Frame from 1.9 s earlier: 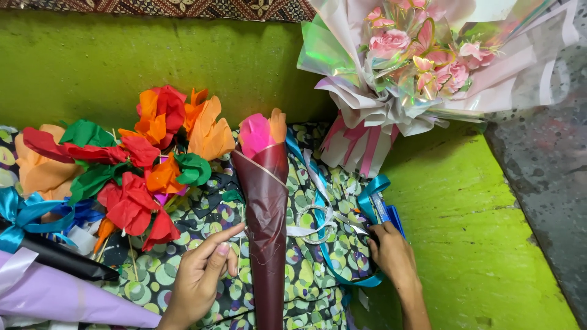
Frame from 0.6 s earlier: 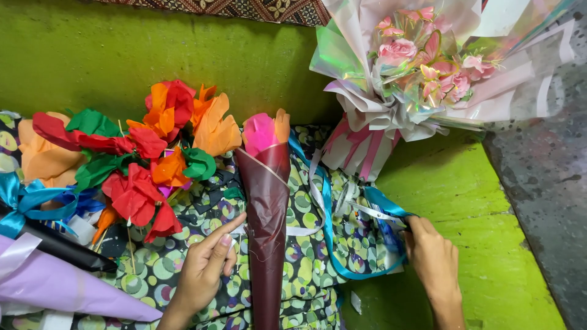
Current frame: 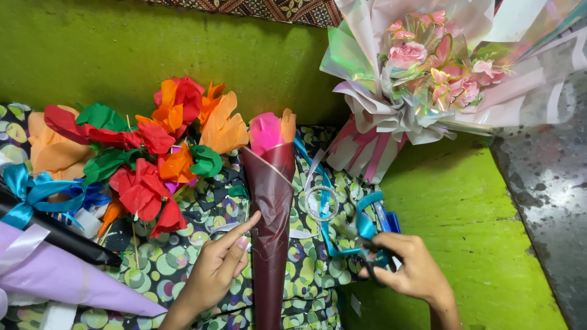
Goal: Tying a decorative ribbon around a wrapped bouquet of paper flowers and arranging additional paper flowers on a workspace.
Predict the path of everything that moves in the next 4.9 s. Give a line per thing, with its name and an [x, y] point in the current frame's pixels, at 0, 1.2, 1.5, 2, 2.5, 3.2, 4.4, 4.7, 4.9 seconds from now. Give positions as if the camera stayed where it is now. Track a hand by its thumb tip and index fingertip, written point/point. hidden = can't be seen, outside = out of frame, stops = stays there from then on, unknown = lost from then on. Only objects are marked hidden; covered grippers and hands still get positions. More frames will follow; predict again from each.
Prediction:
white ribbon: [295, 234] [295, 234] [295, 234] [295, 234] [295, 234] [245, 226] [290, 222] [296, 228] [304, 228]
black-handled scissors: [365, 249] [338, 231] [418, 222] [392, 220] [383, 212] stops
loose teal ribbon: [353, 234] [328, 221] [372, 211] [377, 229] [405, 236] stops
left hand: [245, 241]/[257, 212] [248, 255]/[263, 227] [230, 243]/[249, 227] [235, 241]/[255, 236] [236, 243]/[255, 237] [217, 234]/[234, 229] [179, 238]/[199, 235] [242, 246]/[231, 224] [279, 260]/[254, 217]
right hand: [362, 268]/[368, 255] [337, 253]/[335, 256] [413, 241]/[413, 234] [398, 241]/[409, 236] [335, 222]/[337, 216] [294, 235]/[299, 219] [344, 203]/[339, 198] [342, 211]/[341, 197] [373, 201]/[380, 193]

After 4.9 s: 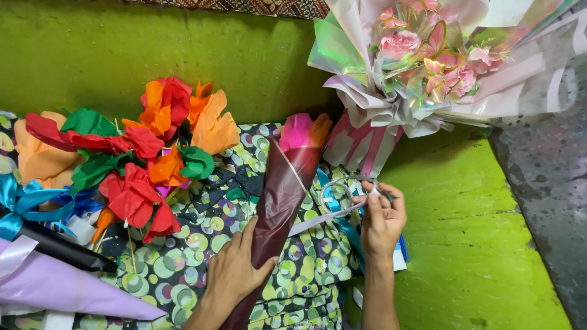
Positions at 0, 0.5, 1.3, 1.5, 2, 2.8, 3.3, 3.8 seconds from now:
maroon-wrapped paper flower bouquet: [275, 215] [282, 212] [313, 219] stops
white ribbon: [303, 226] [322, 222] [313, 235] [316, 226] [311, 185] [315, 183] [308, 190] [309, 182]
left hand: [279, 259]/[253, 216] [286, 240]/[253, 217] [261, 166]/[251, 162] [293, 173]/[284, 161] [308, 168]/[324, 169] [320, 169]/[319, 161] [319, 172]/[309, 169] [304, 170]/[301, 169]
right hand: [373, 196]/[379, 188] [396, 171]/[405, 158] [371, 179]/[359, 181] [326, 181]/[319, 181] [301, 189]/[300, 177] [319, 175]/[308, 174] [322, 174]/[307, 195] [317, 170]/[306, 186]

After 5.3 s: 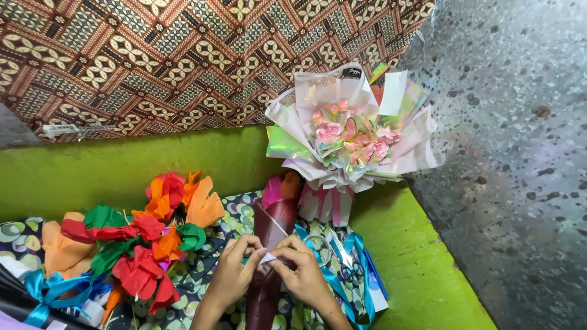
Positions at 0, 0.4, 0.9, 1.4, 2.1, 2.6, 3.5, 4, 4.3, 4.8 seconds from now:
white ribbon: [268, 258] [264, 261] [261, 266] [269, 271] [266, 278] [270, 283] [276, 280] [277, 279] [281, 280] [281, 281]
left hand: [264, 250]/[261, 254] [255, 252]/[252, 258] [187, 245]/[192, 248] [214, 269]/[211, 270] [250, 283]/[251, 271] [259, 275]/[249, 287] [236, 281]/[225, 297] [255, 279]/[254, 269] [278, 276]/[266, 273] [264, 283]/[253, 295]
right hand: [268, 260]/[265, 257] [272, 267]/[266, 257] [317, 235]/[310, 243] [338, 243]/[334, 248] [272, 280]/[282, 259] [284, 276]/[293, 290] [295, 274]/[317, 283] [293, 271]/[310, 281] [292, 271]/[310, 284] [300, 271]/[317, 285]

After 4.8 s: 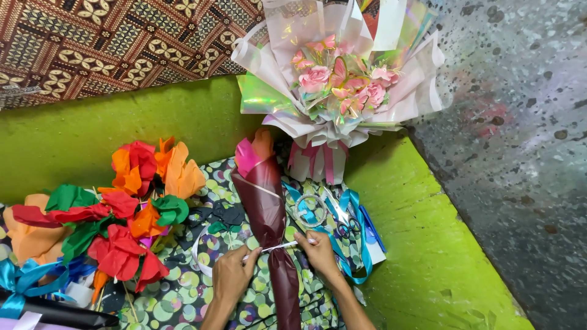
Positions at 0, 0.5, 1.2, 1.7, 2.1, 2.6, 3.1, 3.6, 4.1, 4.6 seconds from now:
white ribbon: [276, 247] [269, 252] [260, 240] [265, 243] [269, 241] [266, 245] [270, 248] [269, 248] stops
left hand: [258, 250]/[248, 263] [256, 249]/[242, 264] [249, 243]/[268, 238] [263, 248]/[267, 240] [265, 246]/[269, 238] [259, 241]/[261, 242] [267, 244]/[269, 237] [263, 238]/[263, 235] [258, 237]/[258, 235] [254, 241]/[254, 240]
right hand: [295, 234]/[313, 247] [292, 238]/[293, 249] [259, 255]/[259, 238] [270, 240]/[266, 238] [270, 240]/[266, 245] [268, 235]/[263, 237] [271, 235]/[273, 235] [276, 262]/[273, 258] [267, 259]/[264, 256] [271, 245]/[268, 241]

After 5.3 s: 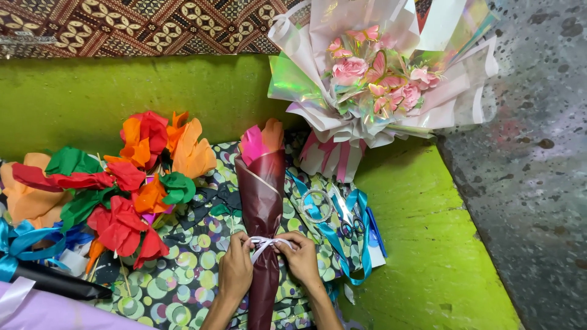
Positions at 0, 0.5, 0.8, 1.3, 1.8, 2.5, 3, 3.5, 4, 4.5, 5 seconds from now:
left hand: [248, 243]/[248, 243] [252, 249]/[251, 250] [251, 247]/[252, 247] [242, 241]/[244, 243] [239, 244]/[239, 244] [232, 241]/[230, 247] [231, 245]/[227, 231] [249, 243]/[251, 239] [242, 232]/[245, 234] [241, 237]/[231, 227] [238, 240]/[246, 239]
right hand: [276, 242]/[273, 239] [281, 244]/[278, 243] [282, 246]/[279, 249] [296, 245]/[296, 244] [299, 242]/[300, 243] [295, 235]/[304, 234] [299, 237]/[298, 232] [277, 247]/[277, 244] [282, 228]/[278, 232] [280, 249]/[278, 253] [260, 262]/[260, 273]

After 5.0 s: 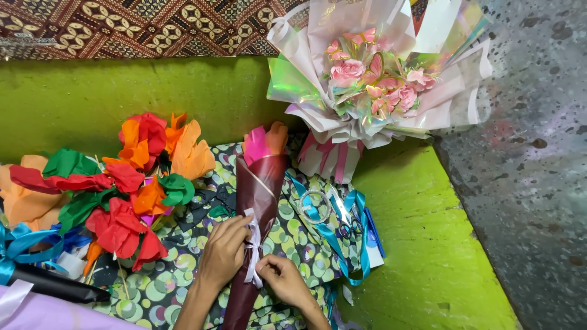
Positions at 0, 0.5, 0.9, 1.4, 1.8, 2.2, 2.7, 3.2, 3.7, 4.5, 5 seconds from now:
white ribbon: [254, 246] [250, 249] [251, 248] [245, 253] [249, 253] [247, 258] stops
left hand: [236, 240]/[245, 239] [254, 271]/[246, 259] [232, 266]/[231, 265] [238, 246]/[231, 247] [251, 263]/[247, 244] [242, 272]/[243, 248] [235, 256]/[239, 250] [232, 255]/[234, 252] [230, 251]/[230, 249] [229, 250]/[234, 248] [222, 252]/[222, 243]
right hand: [258, 261]/[259, 273] [257, 250]/[252, 252] [261, 248]/[257, 252] [249, 266]/[252, 257] [260, 257]/[268, 244] [261, 247]/[266, 250] [260, 262]/[260, 248] [254, 261]/[261, 256] [260, 260]/[265, 262] [258, 267]/[265, 261] [300, 237]/[297, 234]

